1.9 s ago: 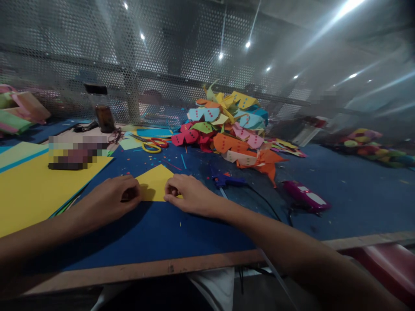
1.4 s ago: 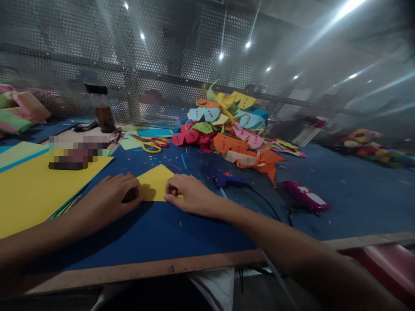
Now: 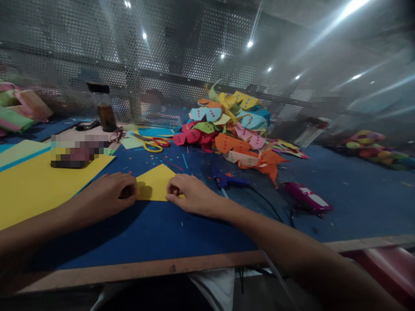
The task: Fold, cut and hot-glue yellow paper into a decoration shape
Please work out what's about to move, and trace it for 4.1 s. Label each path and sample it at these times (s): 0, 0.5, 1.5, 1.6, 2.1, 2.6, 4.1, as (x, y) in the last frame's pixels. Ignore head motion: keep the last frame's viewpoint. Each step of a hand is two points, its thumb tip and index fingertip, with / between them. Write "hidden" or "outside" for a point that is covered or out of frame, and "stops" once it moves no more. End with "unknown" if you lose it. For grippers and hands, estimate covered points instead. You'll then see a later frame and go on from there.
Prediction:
left hand: (133, 193)/(130, 199) (131, 193)/(129, 199) (131, 192)/(126, 198) (131, 192)/(127, 198) (131, 193)/(126, 196) (130, 193)/(124, 196) (129, 191)/(121, 196)

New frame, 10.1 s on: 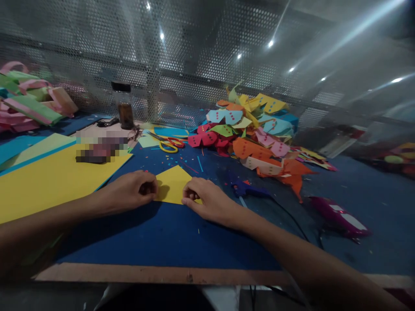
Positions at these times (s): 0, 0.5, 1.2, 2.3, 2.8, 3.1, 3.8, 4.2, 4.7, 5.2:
left hand: (154, 193)/(153, 196) (154, 195)/(153, 196) (136, 195)/(148, 195) (154, 199)/(152, 199) (155, 194)/(149, 196) (155, 198)/(150, 198) (156, 201)/(152, 207) (154, 200)/(152, 206) (151, 201)/(150, 203) (149, 201)/(146, 202)
right hand: (185, 199)/(186, 200) (185, 199)/(186, 200) (185, 199)/(186, 199) (182, 202)/(184, 202) (178, 204)/(181, 198) (180, 203)/(180, 201) (179, 205)/(180, 203) (179, 206)/(181, 204) (179, 202)/(182, 203) (180, 202)/(183, 203)

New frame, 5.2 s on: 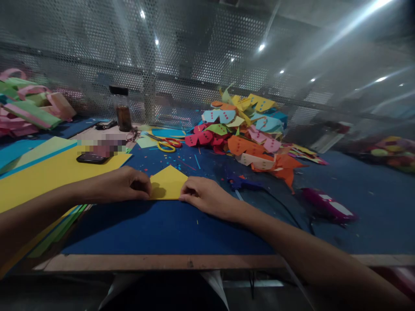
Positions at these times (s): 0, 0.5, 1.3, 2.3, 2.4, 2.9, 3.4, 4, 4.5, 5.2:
left hand: (149, 197)/(146, 199) (149, 197)/(146, 199) (153, 197)/(146, 200) (153, 194)/(160, 196) (153, 194)/(165, 195) (151, 194)/(166, 201) stops
right hand: (179, 198)/(182, 198) (179, 198)/(183, 198) (179, 197)/(183, 198) (179, 197)/(186, 197) (180, 197)/(186, 198) (179, 197)/(187, 198) (184, 197)/(190, 198) (190, 198)/(193, 198) (194, 198)/(197, 199) (199, 199)/(204, 198)

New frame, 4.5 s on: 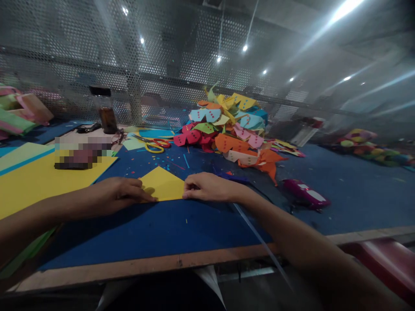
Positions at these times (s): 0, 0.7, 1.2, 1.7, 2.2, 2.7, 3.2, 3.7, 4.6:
left hand: (143, 197)/(158, 201) (143, 198)/(157, 201) (142, 198)/(156, 201) (143, 198)/(157, 201) (143, 197)/(156, 200) (143, 197)/(157, 200) (142, 198)/(157, 202) (142, 197)/(156, 203) (136, 200)/(137, 203)
right hand: (183, 197)/(187, 197) (189, 197)/(194, 196) (193, 196)/(197, 196) (198, 196)/(203, 195) (204, 195)/(208, 196) (206, 196)/(210, 197) (197, 190)/(198, 187) (168, 196)/(173, 196) (166, 198)/(160, 199)

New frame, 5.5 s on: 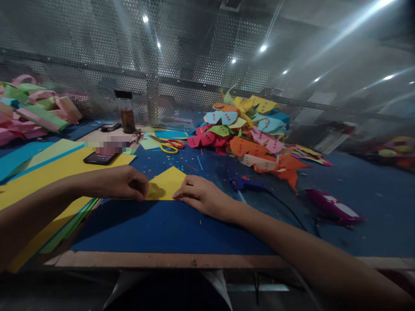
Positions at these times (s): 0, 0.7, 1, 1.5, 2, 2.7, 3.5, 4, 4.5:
left hand: (141, 198)/(139, 200) (133, 197)/(135, 198) (131, 196)/(133, 198) (129, 199)/(131, 198) (125, 198)/(126, 198) (122, 196)/(125, 199) (122, 197)/(124, 200) (126, 198)/(125, 200) (124, 200)/(122, 198)

